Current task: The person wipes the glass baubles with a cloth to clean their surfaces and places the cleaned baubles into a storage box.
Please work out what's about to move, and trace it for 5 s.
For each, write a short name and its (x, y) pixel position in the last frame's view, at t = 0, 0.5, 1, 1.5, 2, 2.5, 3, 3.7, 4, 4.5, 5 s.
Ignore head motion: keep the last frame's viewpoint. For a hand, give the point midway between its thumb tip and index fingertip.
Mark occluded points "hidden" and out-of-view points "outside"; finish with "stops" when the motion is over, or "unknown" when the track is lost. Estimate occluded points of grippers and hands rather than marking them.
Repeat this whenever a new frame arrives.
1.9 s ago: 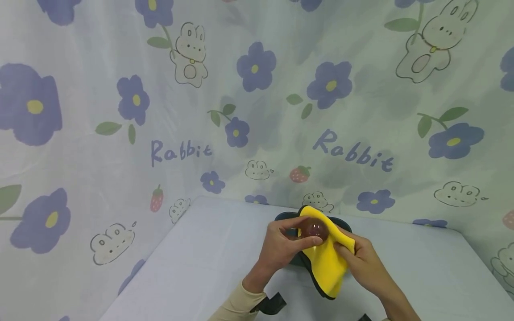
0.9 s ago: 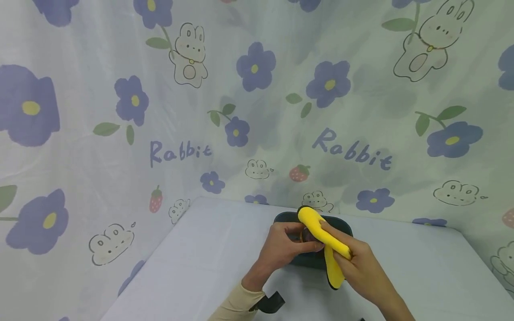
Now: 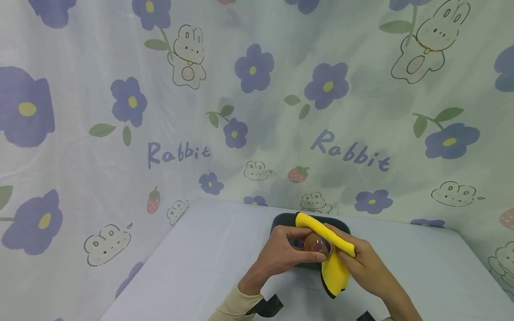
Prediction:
purple glass ball: (317, 246) (315, 234) (311, 227) (310, 232) (315, 243) (320, 245) (317, 236) (310, 225) (307, 225) (311, 233) (315, 244)
yellow cleaning cloth: (334, 253) (329, 251) (329, 251) (331, 246) (330, 244) (337, 252) (333, 253) (328, 252) (329, 251) (331, 243) (330, 244)
left hand: (315, 246) (310, 231) (305, 224) (308, 233) (316, 246) (318, 245) (312, 235) (305, 225) (302, 223) (310, 235) (313, 251)

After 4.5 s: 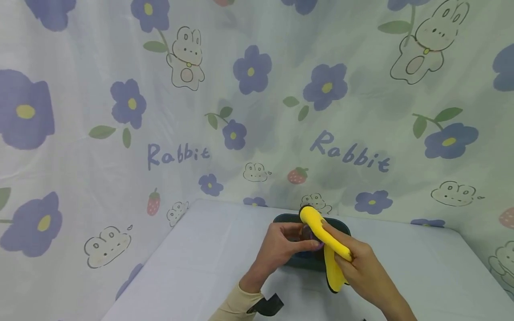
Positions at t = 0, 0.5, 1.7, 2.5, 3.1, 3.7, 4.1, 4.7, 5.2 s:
purple glass ball: (310, 235) (315, 246) (311, 231) (308, 230) (311, 242) (317, 247) (317, 242) (312, 232) (308, 229)
yellow cleaning cloth: (330, 245) (329, 246) (327, 255) (329, 252) (327, 245) (336, 256) (334, 258) (328, 256) (330, 256)
left hand: (309, 237) (313, 253) (305, 230) (304, 233) (311, 245) (315, 248) (313, 243) (308, 231) (303, 227)

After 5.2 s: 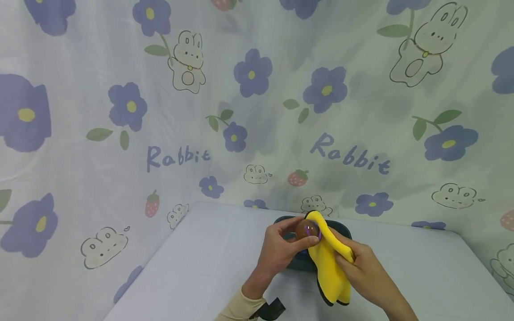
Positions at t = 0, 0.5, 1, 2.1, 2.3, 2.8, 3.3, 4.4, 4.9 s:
purple glass ball: (308, 231) (310, 236) (313, 246) (317, 241) (316, 239) (311, 231) (311, 234) (322, 251) (320, 241)
yellow cleaning cloth: (330, 258) (331, 250) (328, 247) (334, 259) (333, 258) (331, 257) (332, 253) (340, 257) (336, 259)
left hand: (303, 229) (309, 240) (315, 251) (312, 241) (311, 238) (305, 231) (306, 234) (322, 251) (315, 240)

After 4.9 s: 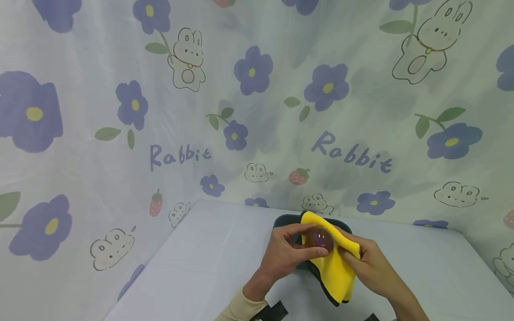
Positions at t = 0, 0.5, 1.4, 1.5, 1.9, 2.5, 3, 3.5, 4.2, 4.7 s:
purple glass ball: (320, 241) (308, 230) (316, 249) (319, 252) (321, 250) (313, 236) (308, 232) (309, 236) (320, 253) (321, 250)
yellow cleaning cloth: (336, 259) (331, 258) (326, 247) (328, 249) (338, 256) (329, 257) (328, 254) (326, 247) (331, 250) (339, 258)
left hand: (315, 239) (303, 228) (317, 255) (318, 256) (320, 251) (309, 235) (304, 231) (308, 238) (318, 258) (319, 249)
right hand: (328, 240) (323, 243) (315, 245) (316, 244) (321, 240) (320, 241) (319, 242) (318, 243) (318, 245) (322, 242)

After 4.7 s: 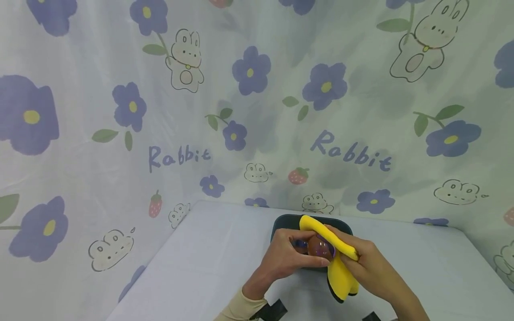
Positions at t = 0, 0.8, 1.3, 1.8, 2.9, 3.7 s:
purple glass ball: (320, 249) (312, 233) (311, 232) (309, 240) (319, 244) (306, 234)
yellow cleaning cloth: (339, 257) (330, 254) (331, 250) (324, 242) (337, 262) (337, 258)
left hand: (319, 249) (307, 232) (308, 232) (313, 244) (315, 245) (300, 234)
right hand: (322, 241) (321, 240) (321, 241) (317, 247) (323, 241) (337, 241)

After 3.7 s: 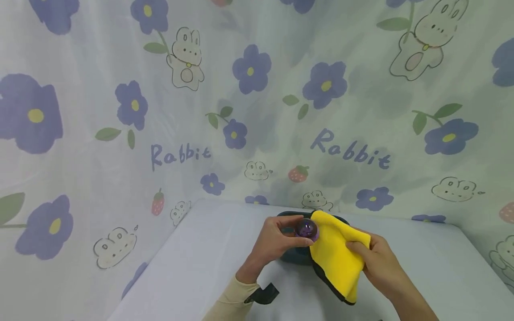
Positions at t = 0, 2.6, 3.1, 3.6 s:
purple glass ball: (307, 231) (289, 234) (292, 239) hidden
yellow cleaning cloth: (337, 255) hidden (397, 287) hidden
left hand: (301, 231) (284, 237) (287, 243) unknown

